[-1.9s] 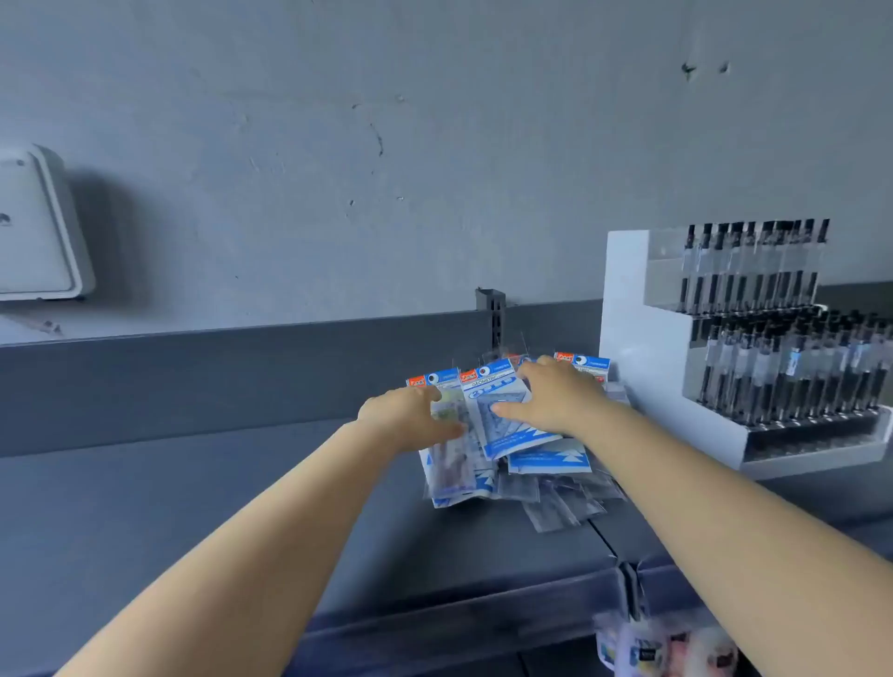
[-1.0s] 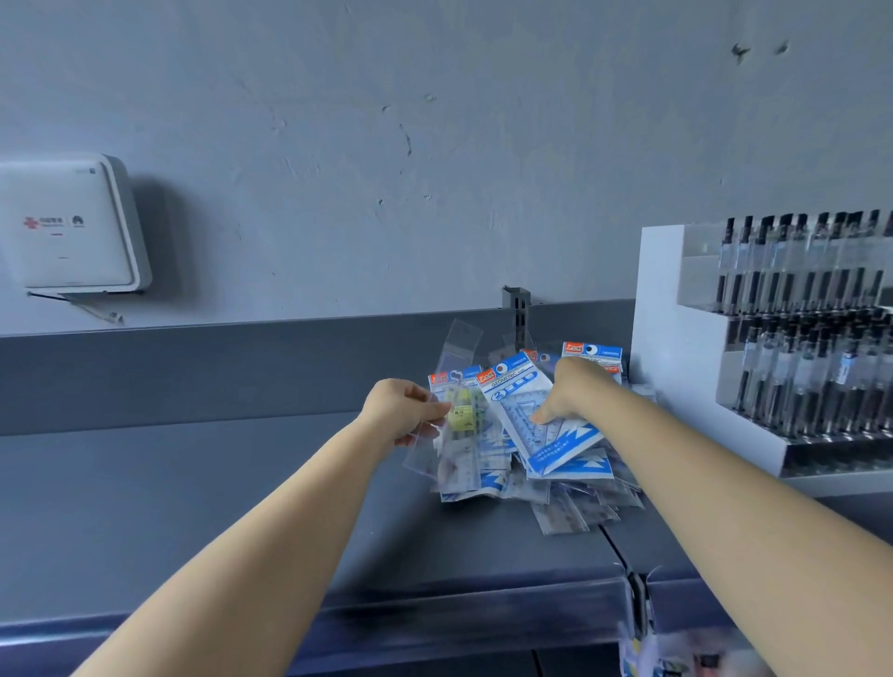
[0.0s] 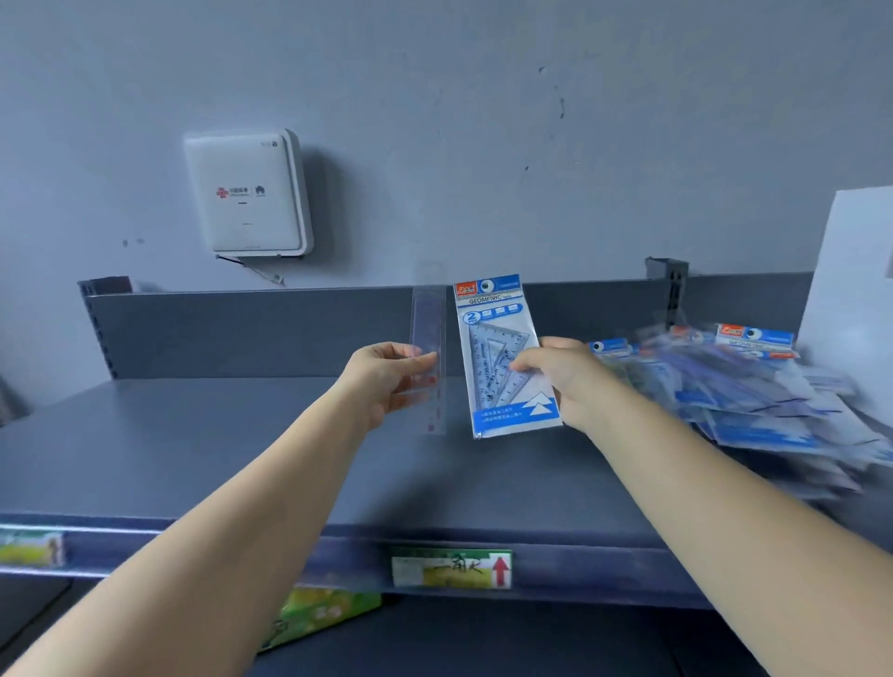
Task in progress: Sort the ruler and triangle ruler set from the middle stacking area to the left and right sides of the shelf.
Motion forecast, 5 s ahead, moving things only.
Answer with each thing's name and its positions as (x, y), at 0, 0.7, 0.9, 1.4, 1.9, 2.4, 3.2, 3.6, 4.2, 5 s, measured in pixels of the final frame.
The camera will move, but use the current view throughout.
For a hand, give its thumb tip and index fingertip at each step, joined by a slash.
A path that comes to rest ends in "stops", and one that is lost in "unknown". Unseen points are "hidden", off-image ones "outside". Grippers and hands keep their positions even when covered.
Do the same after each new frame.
purple-tinted ruler in clear sleeve: (428, 356) (184, 388) (125, 424) (118, 429) (118, 429) (118, 429) (118, 429) (118, 429) (118, 429) hidden
blue triangle ruler set packet: (505, 356) (434, 414) (415, 429) stops
clear ruler with yellow label: (621, 406) (621, 406) (621, 406) (621, 406) (621, 406) (615, 406) (486, 347) (287, 367) (83, 405) (88, 436)
clear ruler in sleeve: hidden hidden hidden hidden hidden (710, 370) (565, 312) (357, 356) (130, 376) hidden
left hand: (439, 359)/(420, 355) (184, 396)/(162, 398) (118, 411)/(105, 408) (271, 393)/(277, 384) (550, 392)/(538, 392) (638, 399)/(604, 398) (492, 328)/(485, 338) (292, 349)/(285, 361) (91, 376)/(93, 386) (228, 369)/(235, 362)
right hand: (511, 370)/(506, 360) (321, 414)/(336, 400) (295, 416)/(314, 398) (406, 384)/(406, 372) (627, 373)/(631, 365) (710, 375)/(760, 379) (591, 345)/(586, 318) (362, 386)/(357, 364) (133, 412)/(130, 388) (314, 357)/(303, 366)

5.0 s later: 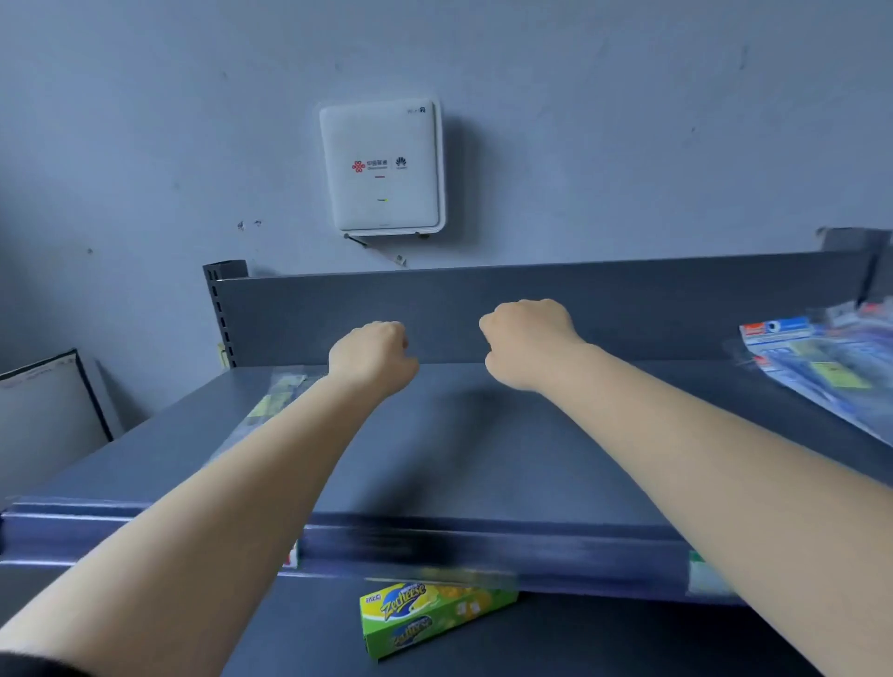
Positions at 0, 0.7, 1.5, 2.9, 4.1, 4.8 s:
clear ruler in sleeve: hidden hidden (831, 385) (671, 325) (262, 423) hidden
purple-tinted ruler in clear sleeve: hidden hidden (880, 348) (700, 320) (310, 406) (283, 401)
left hand: (401, 353)/(402, 345) (858, 361)/(820, 330) outside/(820, 383) (648, 348)/(667, 351) (243, 404)/(233, 410) (540, 362)/(528, 346)
right hand: (512, 338)/(509, 348) outside outside (785, 365)/(793, 347) (280, 416)/(308, 409) (614, 382)/(611, 362)

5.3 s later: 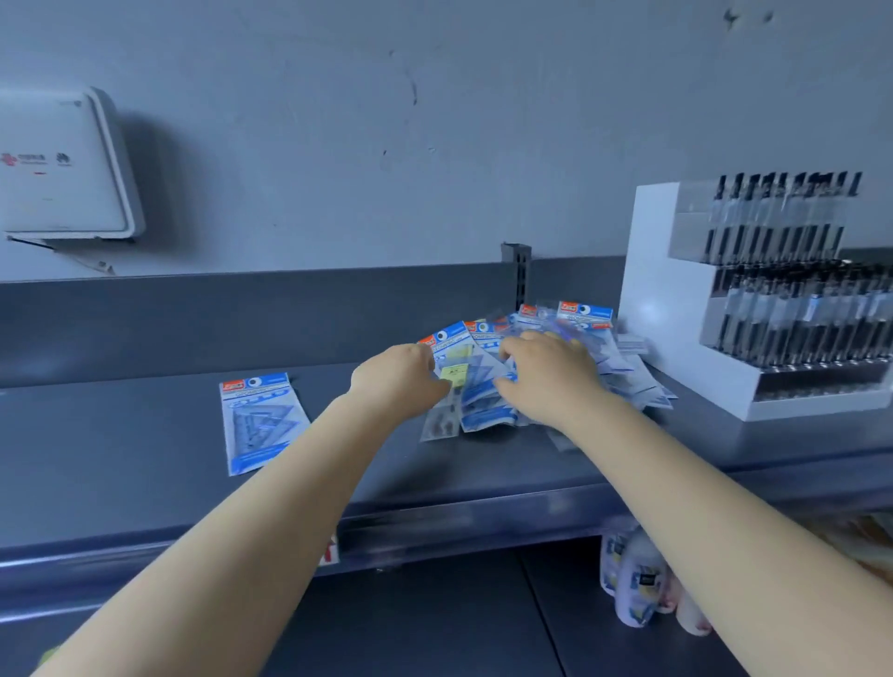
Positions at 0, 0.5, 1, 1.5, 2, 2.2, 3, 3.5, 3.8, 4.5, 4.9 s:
clear ruler with yellow label: (448, 394) (448, 399) (444, 376) (380, 340) (84, 355) outside outside outside stops
clear ruler in sleeve: hidden (544, 340) (554, 339) (445, 291) (160, 340) outside outside outside hidden hidden hidden
left hand: (441, 373)/(428, 368) (468, 393)/(436, 375) (445, 378)/(452, 377) (383, 352)/(381, 340) (85, 362)/(82, 348) outside outside (200, 364)/(203, 341) (361, 363)/(353, 339) (470, 384)/(429, 376) (477, 382)/(435, 372)
right hand: (497, 370)/(501, 352) (553, 360)/(567, 336) (573, 364)/(577, 348) (481, 342)/(469, 320) (156, 381)/(155, 367) (6, 427)/outside outside (260, 365)/(266, 348) (395, 364)/(401, 344) (532, 355)/(540, 344) (550, 352)/(556, 348)

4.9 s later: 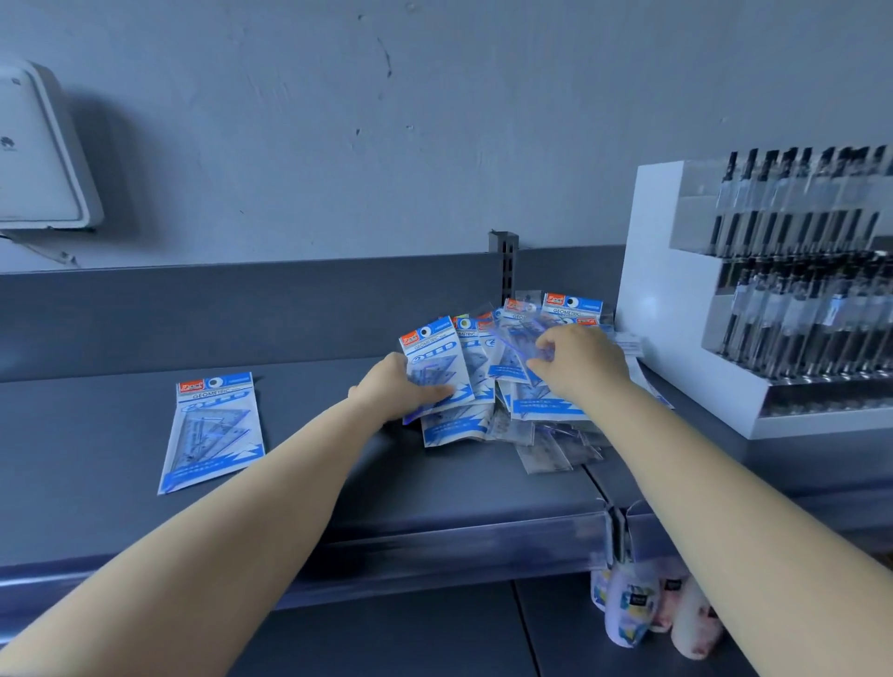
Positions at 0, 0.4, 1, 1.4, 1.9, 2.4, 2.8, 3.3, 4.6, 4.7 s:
blue triangle ruler set packet: (437, 366) (455, 372) (407, 322) (281, 336) (244, 411) stops
purple-tinted ruler in clear sleeve: (526, 342) (533, 344) (505, 307) (373, 338) (196, 353) outside outside outside hidden hidden
blue triangle ruler set packet: (479, 357) (479, 357) (479, 357) (479, 357) (479, 357) (479, 357) (479, 357) (479, 357) (457, 358) (454, 355)
left hand: (451, 386)/(409, 373) (458, 389)/(428, 373) (389, 362)/(389, 346) (268, 375)/(259, 365) (93, 405)/(98, 393) outside outside outside/(7, 351) (464, 381)/(430, 363) (456, 380)/(437, 375)
right hand: (531, 354)/(539, 349) (524, 366)/(553, 374) (523, 325)/(523, 309) (384, 353)/(377, 334) (211, 381)/(196, 353) outside outside (46, 373)/(59, 362) (550, 357)/(592, 358) (551, 359)/(589, 361)

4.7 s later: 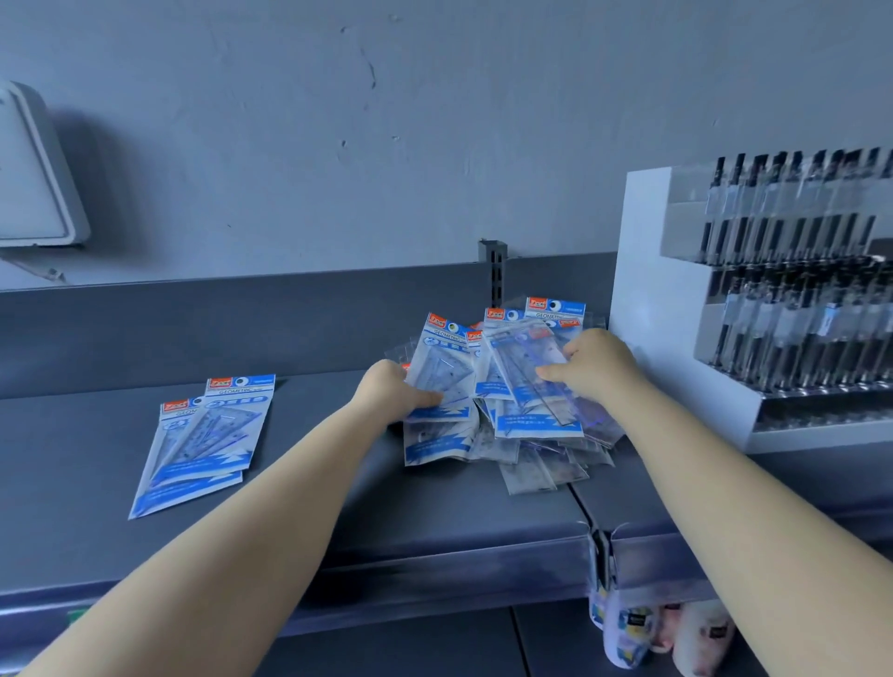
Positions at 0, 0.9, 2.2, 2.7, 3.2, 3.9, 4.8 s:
blue triangle ruler set packet: (442, 367) (199, 355) (163, 430) stops
purple-tinted ruler in clear sleeve: (561, 371) (292, 354) outside outside hidden hidden hidden
blue triangle ruler set packet: (440, 437) (440, 437) (440, 437) (440, 437) (440, 437) (435, 409) (218, 425)
clear ruler in sleeve: (519, 366) hidden hidden hidden hidden (517, 362) (263, 367)
left hand: (442, 394)/(423, 389) (189, 415)/(173, 396) outside (108, 393)/(120, 371) (407, 396)/(393, 372) (443, 424)/(394, 428) (180, 434)/(151, 406)
right hand: (539, 371)/(577, 374) (284, 364)/(274, 340) outside (184, 390)/(190, 372) (497, 365)/(498, 355) (526, 383)/(545, 379) (259, 402)/(256, 384)

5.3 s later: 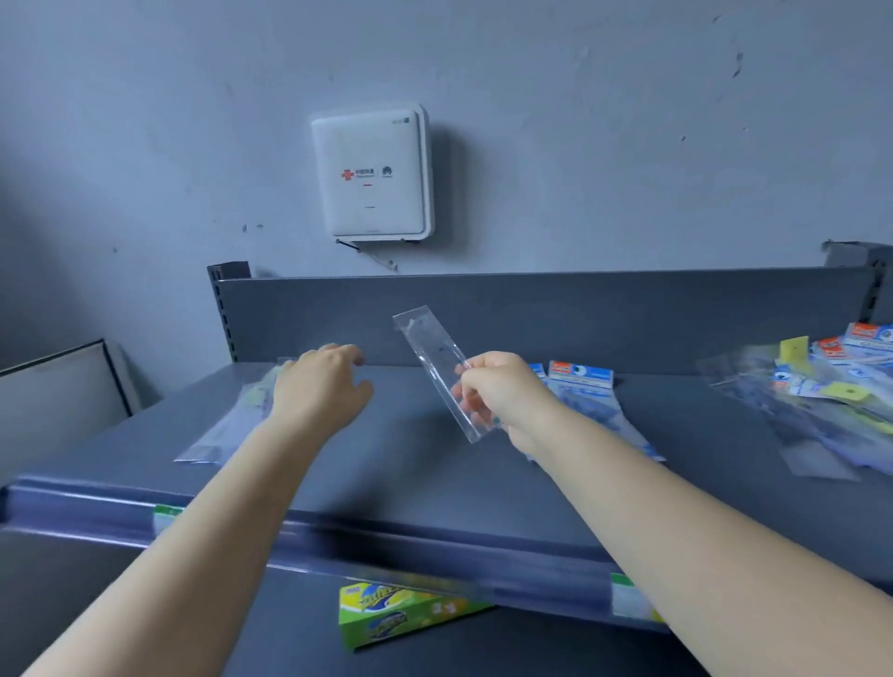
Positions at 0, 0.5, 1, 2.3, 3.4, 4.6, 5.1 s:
clear ruler in sleeve: (446, 374) (282, 407) (282, 407) hidden hidden hidden hidden
clear ruler in sleeve: (788, 426) (788, 426) (788, 426) (773, 420) (602, 331) hidden hidden
blue triangle ruler set packet: hidden hidden hidden outside (691, 357) (589, 413) (589, 413)
left hand: (365, 372)/(359, 351) (236, 374)/(242, 357) (425, 364)/(426, 348) (821, 431)/(749, 398) (594, 354)/(600, 339) (346, 381)/(342, 354) (655, 380)/(650, 353)
right hand: (472, 387)/(461, 382) (307, 394)/(327, 375) (500, 362)/(485, 350) outside (714, 364)/(713, 356) (445, 385)/(442, 369) (703, 386)/(701, 357)

